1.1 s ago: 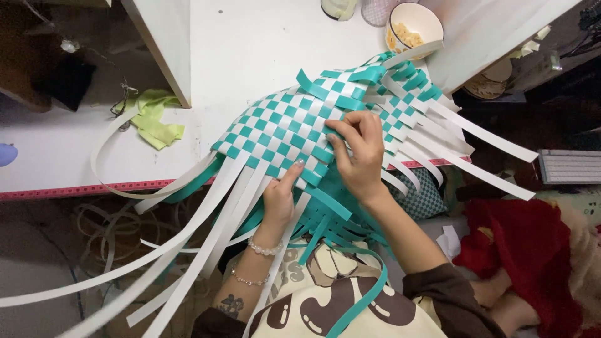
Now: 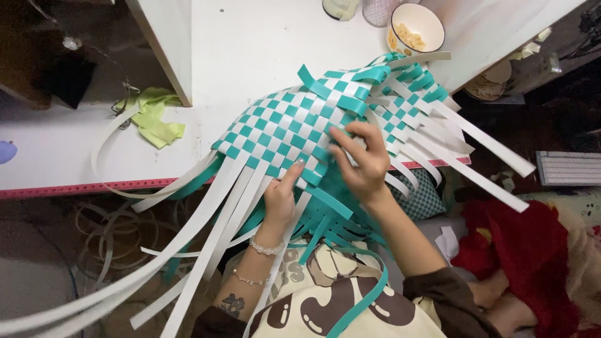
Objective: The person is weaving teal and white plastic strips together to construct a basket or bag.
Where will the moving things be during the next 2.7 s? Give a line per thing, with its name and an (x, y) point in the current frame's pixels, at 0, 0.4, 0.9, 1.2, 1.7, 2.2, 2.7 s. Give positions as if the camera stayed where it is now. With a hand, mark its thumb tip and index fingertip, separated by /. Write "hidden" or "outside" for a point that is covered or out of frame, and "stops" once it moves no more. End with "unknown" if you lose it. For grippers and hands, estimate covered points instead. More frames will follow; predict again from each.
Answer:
left hand: (301, 170)/(306, 167) (301, 171)/(306, 174) (304, 169)/(307, 171) (304, 167)/(308, 168) (303, 171)/(307, 172) (306, 175)/(310, 177) (292, 181)/(290, 169)
right hand: (332, 141)/(333, 129) (344, 142)/(340, 143) (327, 132)/(335, 137) (333, 136)/(341, 148) (361, 111)/(355, 121) (405, 77)/(372, 102) (358, 106)/(362, 92)

